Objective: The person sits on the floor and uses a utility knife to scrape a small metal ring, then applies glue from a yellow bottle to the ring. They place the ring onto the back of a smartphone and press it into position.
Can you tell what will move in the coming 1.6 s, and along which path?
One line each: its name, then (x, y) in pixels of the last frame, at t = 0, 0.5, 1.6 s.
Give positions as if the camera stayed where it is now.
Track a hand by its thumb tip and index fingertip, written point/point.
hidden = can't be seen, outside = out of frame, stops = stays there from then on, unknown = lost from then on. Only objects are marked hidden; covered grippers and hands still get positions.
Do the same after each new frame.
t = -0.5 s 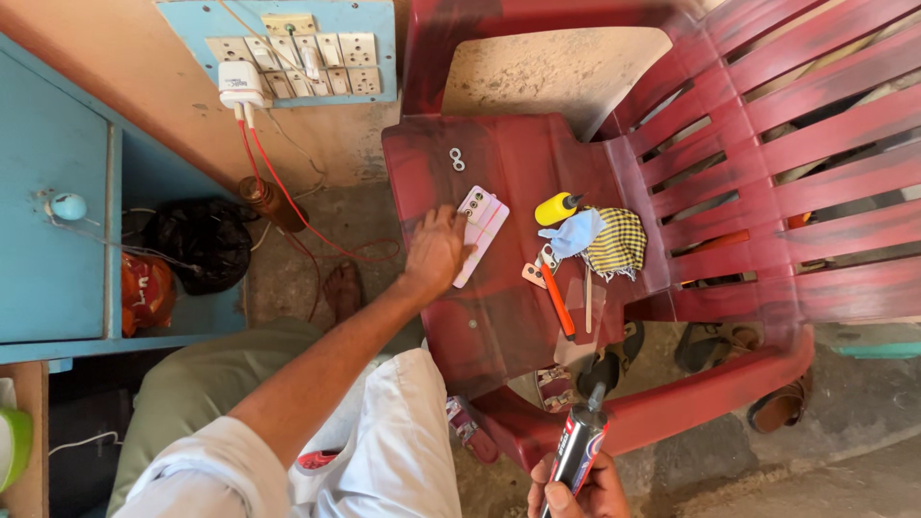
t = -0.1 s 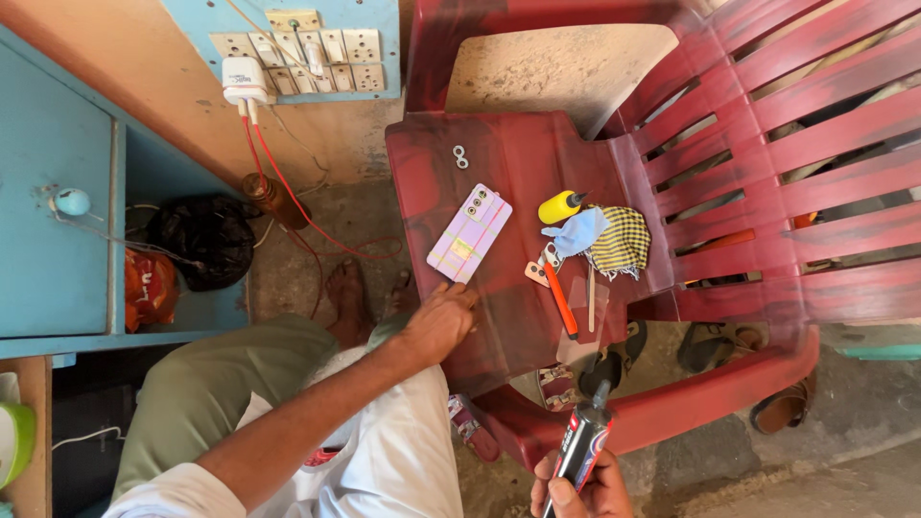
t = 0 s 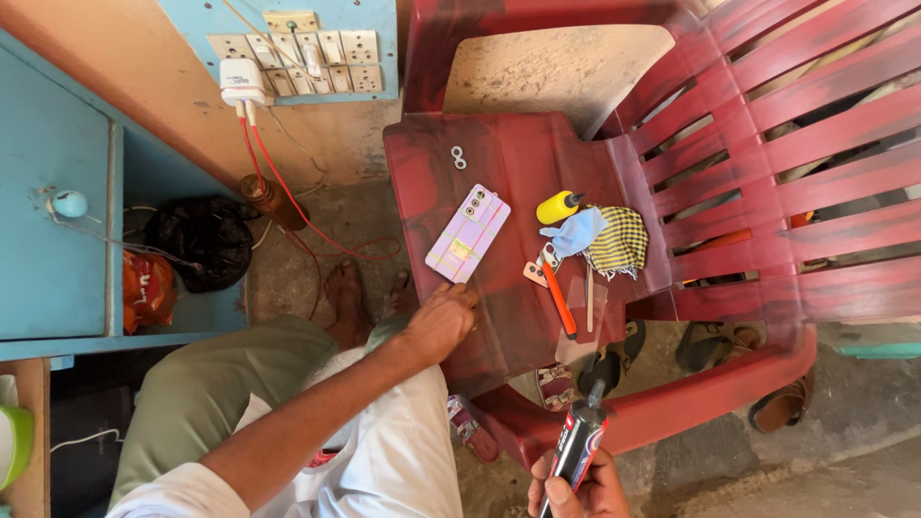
black and red glue tube: (576, 448) (578, 443) (471, 468)
left hand: (471, 328)/(463, 328) (476, 337)/(472, 329) outside/(364, 481)
right hand: (555, 480)/(567, 453) (548, 475)/(565, 442) (421, 482)/(443, 457)

